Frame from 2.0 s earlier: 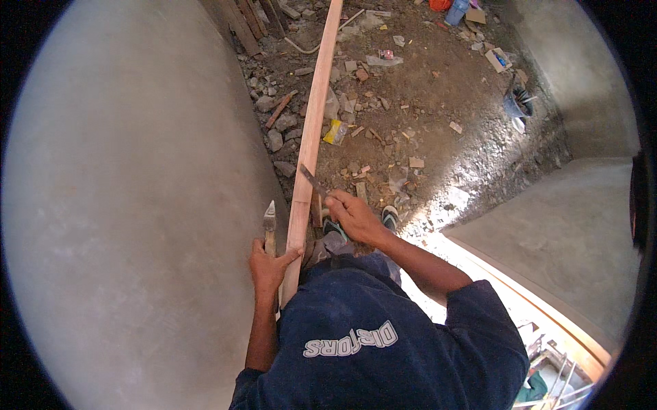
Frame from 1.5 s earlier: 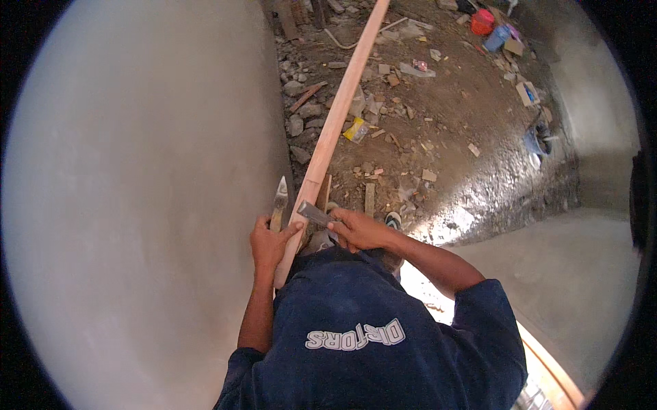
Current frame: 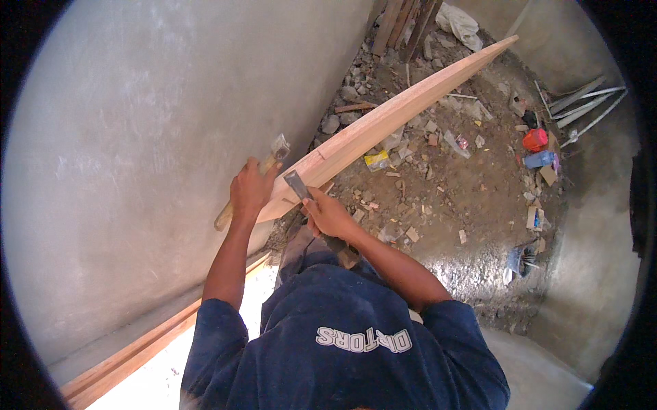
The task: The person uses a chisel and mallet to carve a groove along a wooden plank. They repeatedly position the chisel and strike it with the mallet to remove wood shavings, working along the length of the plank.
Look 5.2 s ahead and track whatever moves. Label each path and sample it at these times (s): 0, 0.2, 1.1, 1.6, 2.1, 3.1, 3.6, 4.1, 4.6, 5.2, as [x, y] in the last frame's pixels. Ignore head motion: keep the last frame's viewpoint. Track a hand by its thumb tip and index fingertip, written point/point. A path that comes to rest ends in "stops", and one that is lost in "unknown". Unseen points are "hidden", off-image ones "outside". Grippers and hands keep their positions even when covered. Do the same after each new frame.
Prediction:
wood-handled chisel: [319, 217] [323, 220] [331, 220] [320, 223] [330, 217] [341, 228] [372, 204] [372, 157] [377, 124] [390, 92]
wood-handled hatchet (mallet): [258, 176] [257, 177] [256, 182] [257, 181] [262, 181] [287, 174] [301, 131] [340, 130] [338, 134] [359, 98]
left hand: [278, 166]/[256, 167] [276, 167]/[255, 167] [273, 175]/[253, 171] [273, 175]/[255, 170] [278, 174]/[261, 170] [300, 175]/[285, 179] [316, 118]/[310, 134] [338, 106]/[354, 139] [332, 120]/[354, 110] [355, 73]/[375, 96]
right hand: [307, 202]/[302, 188] [311, 205]/[305, 181] [313, 201]/[302, 176] [308, 205]/[305, 178] [314, 200]/[306, 175] [328, 216]/[322, 193] [381, 175]/[372, 170] [397, 145]/[378, 131] [390, 136]/[382, 125] [346, 149]/[347, 139]

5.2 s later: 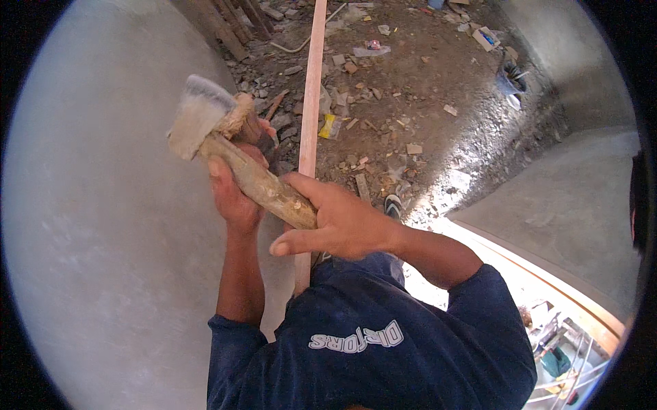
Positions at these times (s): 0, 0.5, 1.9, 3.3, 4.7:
wood-handled chisel: [255, 129] [288, 155] [252, 236] [240, 258] [237, 250]
wood-handled hatchet (mallet): [240, 166] [451, 108] [350, 137] [245, 235] [275, 229]
left hand: [212, 159]/[250, 144] [301, 145]/[267, 110] [260, 233]/[229, 209] [272, 248]/[257, 232] [265, 242]/[241, 220]
right hand: [275, 223]/[273, 195] [432, 127]/[420, 109] [342, 172]/[337, 150] [292, 253]/[281, 217] [302, 244]/[299, 204]

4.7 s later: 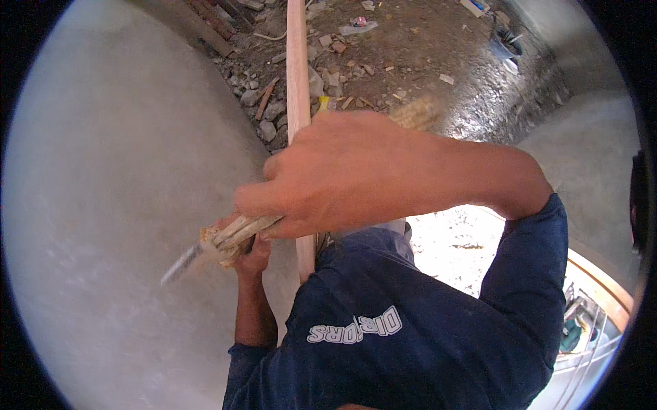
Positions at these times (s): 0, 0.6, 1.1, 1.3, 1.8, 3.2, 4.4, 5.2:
wood-handled chisel: [236, 244] [243, 222] [248, 235] [249, 237] [246, 229] [243, 232] hidden [246, 226]
wood-handled hatchet (mallet): [251, 222] [253, 173] [262, 166] [260, 167] [262, 168] [264, 175] [242, 230] [271, 155]
left hand: [262, 233]/[237, 215] [268, 214]/[253, 203] [269, 226]/[249, 215] [270, 226]/[251, 214] [261, 223]/[242, 210] [263, 221]/[242, 210] [262, 224]/[235, 208] [266, 212]/[246, 202]
right hand: [281, 234]/[274, 195] [280, 199]/[290, 160] [287, 189]/[294, 157] [287, 190]/[294, 158] [288, 191]/[296, 160] [287, 200]/[298, 164] [294, 231]/[287, 195] [294, 183]/[306, 153]

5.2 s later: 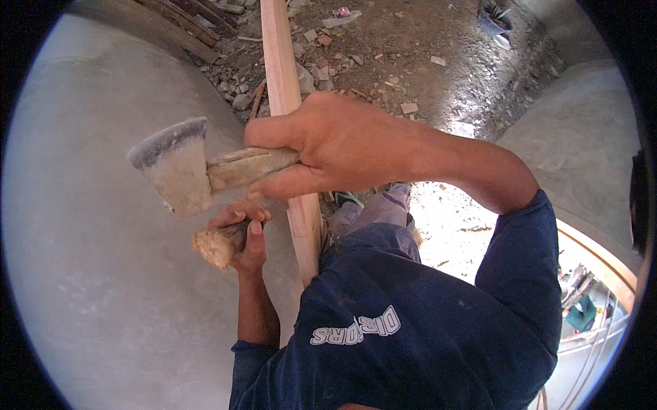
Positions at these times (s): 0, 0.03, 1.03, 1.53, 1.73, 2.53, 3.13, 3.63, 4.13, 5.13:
wood-handled chisel: [237, 236] [236, 235] [234, 220] [238, 230] [236, 232] [238, 221] [352, 219] [355, 191] [358, 186] [359, 193]
wood-handled hatchet (mallet): [241, 168] [241, 169] [232, 180] [250, 170] [251, 171] [237, 172] [396, 121] [426, 144] [433, 170] [434, 183]
left hand: [256, 220]/[234, 213] [255, 219]/[234, 211] [257, 207]/[233, 197] [256, 218]/[235, 209] [253, 219]/[233, 207] [254, 210]/[238, 202] [382, 238]/[384, 208] [399, 201]/[392, 176] [402, 191]/[392, 169] [388, 181]/[389, 169]
right hand: [267, 194]/[278, 159] [267, 195]/[278, 160] [262, 214]/[272, 167] [275, 200]/[288, 162] [273, 199]/[290, 163] [265, 198]/[262, 161] [376, 121]/[372, 109] [414, 131]/[411, 126] [422, 167]/[426, 149] [418, 188]/[427, 162]

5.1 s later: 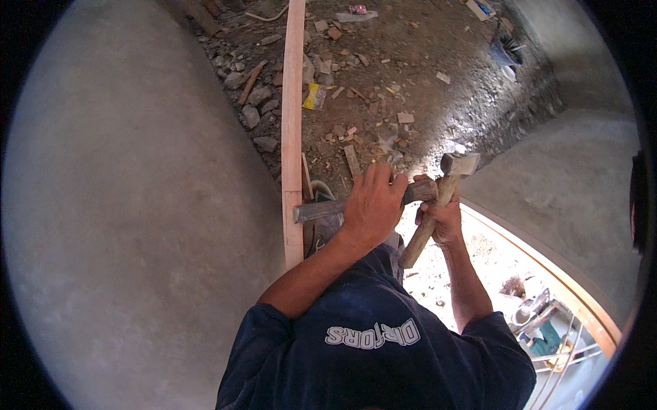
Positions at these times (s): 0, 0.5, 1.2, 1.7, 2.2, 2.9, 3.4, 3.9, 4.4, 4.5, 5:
wood-handled chisel: [363, 202] [361, 197] [356, 194] [357, 199] [355, 197] [352, 197] [349, 197] [354, 198] [362, 213] [361, 212] [354, 208]
wood-handled hatchet (mallet): [437, 203] [430, 209] [432, 206] [440, 226] [432, 226] [432, 228] [421, 226] [431, 221] [431, 218] [431, 219] [425, 234]
left hand: [395, 195]/[399, 183] [403, 208]/[402, 187] [398, 206]/[396, 184] [398, 209]/[397, 188] [393, 207]/[395, 185] [390, 198]/[393, 182] [391, 203]/[389, 182] [395, 206]/[395, 184] [403, 227]/[405, 204] [402, 227]/[404, 204] [393, 220]/[396, 198]
right hand: [422, 206]/[433, 181] [416, 211]/[425, 184] [445, 192]/[432, 186] [465, 202]/[450, 205] [446, 201]/[432, 207] [457, 199]/[442, 205] [425, 204]/[417, 213] [445, 195]/[434, 203] [442, 195]/[432, 201] [444, 195]/[433, 202] [434, 215]/[422, 224]

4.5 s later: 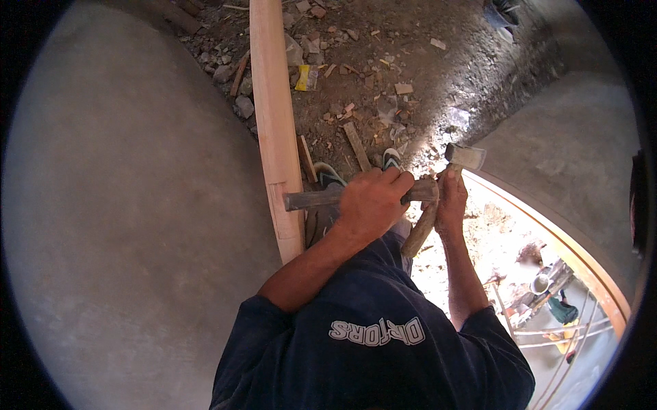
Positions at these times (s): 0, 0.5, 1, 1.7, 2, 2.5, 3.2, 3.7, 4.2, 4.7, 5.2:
wood-handled chisel: [360, 196] [353, 192] [353, 189] [353, 195] [355, 208] [362, 206] [356, 200] [350, 196] [361, 207] [364, 207] [364, 203]
wood-handled hatchet (mallet): [438, 196] [433, 212] [452, 211] [445, 206] [443, 205] [442, 202] [459, 216] [432, 218] [448, 204] stops
left hand: [406, 208]/[406, 183] [397, 200]/[397, 177] [397, 197]/[396, 174] [395, 203]/[394, 178] [399, 226]/[403, 202] [406, 221]/[408, 197] [400, 211]/[400, 187] [394, 202]/[391, 182] [405, 221]/[404, 192] [407, 220]/[409, 192] [408, 212]/[408, 184]
right hand: [449, 169]/[439, 177] [440, 191]/[429, 201] [473, 187]/[451, 194] [458, 180]/[444, 190] [460, 177]/[446, 185] [455, 178]/[442, 186] [476, 196]/[453, 201] [443, 194]/[432, 206] [465, 179]/[450, 188] [459, 181]/[444, 191] [465, 177]/[449, 186]

